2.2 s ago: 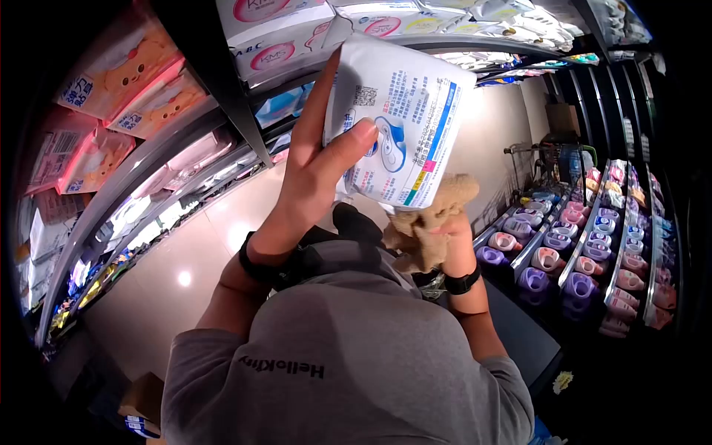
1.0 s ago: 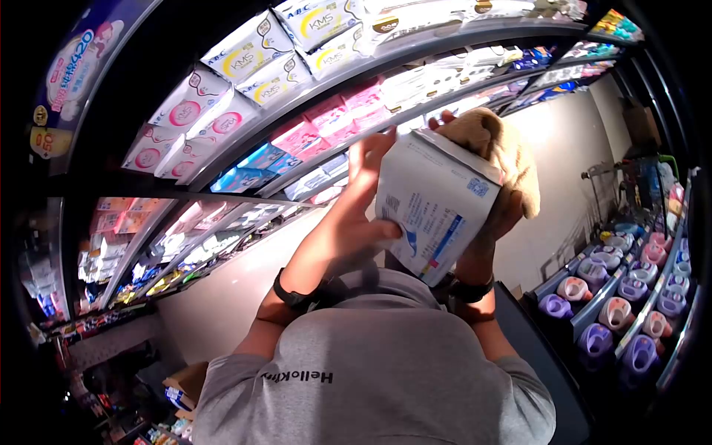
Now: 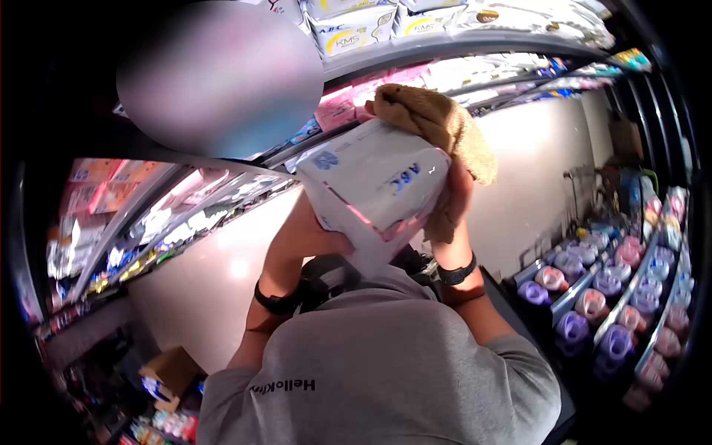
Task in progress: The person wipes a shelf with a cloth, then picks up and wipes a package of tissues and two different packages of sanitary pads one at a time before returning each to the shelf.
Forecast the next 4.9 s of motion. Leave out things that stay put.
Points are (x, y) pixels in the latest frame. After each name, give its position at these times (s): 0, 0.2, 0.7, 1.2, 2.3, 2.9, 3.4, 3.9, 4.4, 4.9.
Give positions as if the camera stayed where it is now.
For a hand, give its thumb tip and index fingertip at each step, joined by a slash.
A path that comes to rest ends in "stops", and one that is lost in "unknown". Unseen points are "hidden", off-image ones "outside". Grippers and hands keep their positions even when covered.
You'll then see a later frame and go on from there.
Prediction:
tan cleaning cloth: (443, 125) (366, 167) (247, 194) (221, 227) outside outside (163, 205) (121, 273) (150, 261) (165, 267)
white ABC sanitary pad package: (373, 191) (271, 206) (182, 240) (156, 226) (213, 10) (172, 20) (150, 31) stops
left hand: (354, 242)/(355, 174) (238, 217)/(240, 159) (178, 261)/(186, 198) (185, 252)/(157, 191) (222, 55)/(186, 40) (174, 55)/(144, 60) (111, 246)/(106, 225) (111, 265)/(107, 261) (70, 242)/(57, 239) (72, 213)/(72, 213)
right hand: (460, 166)/(419, 125) (354, 184)/(345, 151) (222, 201)/(243, 174) (214, 265)/(204, 170) (261, 10)/outside outside (150, 217)/(167, 161) (113, 268)/(120, 240) (144, 268)/(157, 242) (158, 271)/(166, 240)

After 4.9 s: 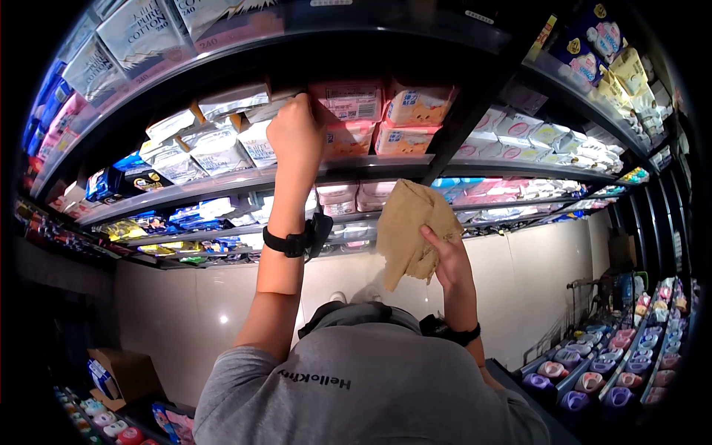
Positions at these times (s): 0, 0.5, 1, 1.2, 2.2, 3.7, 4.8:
tan cleaning cloth: (414, 228) (418, 196) (413, 180) (415, 167) (431, 207) (433, 191) (420, 175)
pink cartoon sanitary pad package: (347, 102) (360, 128) (353, 188) (353, 197) (367, 193) (373, 191) (366, 215)
left hand: (317, 105)/(309, 106) (333, 151)/(330, 154) (318, 220)/(302, 176) (356, 234)/(292, 163) (410, 229)/(338, 173) (312, 212)/(326, 162) (346, 213)/(329, 159)
right hand: (423, 224)/(426, 206) (434, 190)/(428, 177) (406, 176)/(388, 166) (407, 185)/(396, 171) (377, 239)/(402, 188) (416, 249)/(398, 210) (416, 216)/(385, 193)

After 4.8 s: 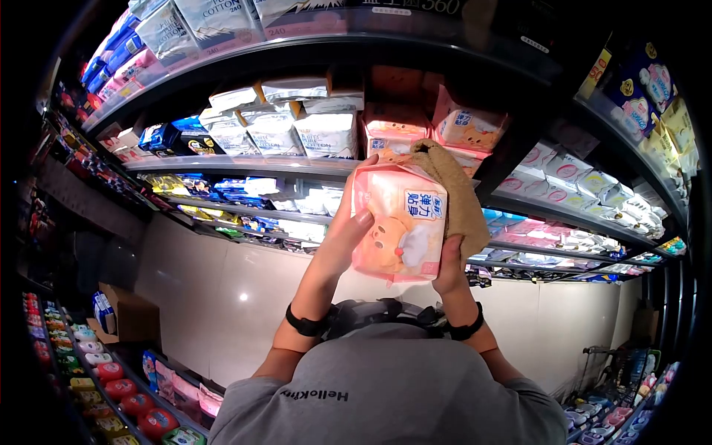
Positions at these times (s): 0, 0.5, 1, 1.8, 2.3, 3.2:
tan cleaning cloth: (458, 195) (468, 221) (428, 163) (437, 167) (452, 181) (250, 258)
pink cartoon sanitary pad package: (398, 222) (401, 208) (405, 228) (401, 119) stops
left hand: (374, 211)/(372, 160) (380, 217)/(374, 163) (387, 218)/(396, 171) (397, 127)/(371, 100) (395, 130)/(398, 88) (244, 263)/(246, 247)
right hand: (445, 234)/(421, 206) (442, 262)/(447, 200) (449, 171)/(418, 167) (453, 152)/(439, 133) (466, 175)/(450, 156) (247, 234)/(248, 232)

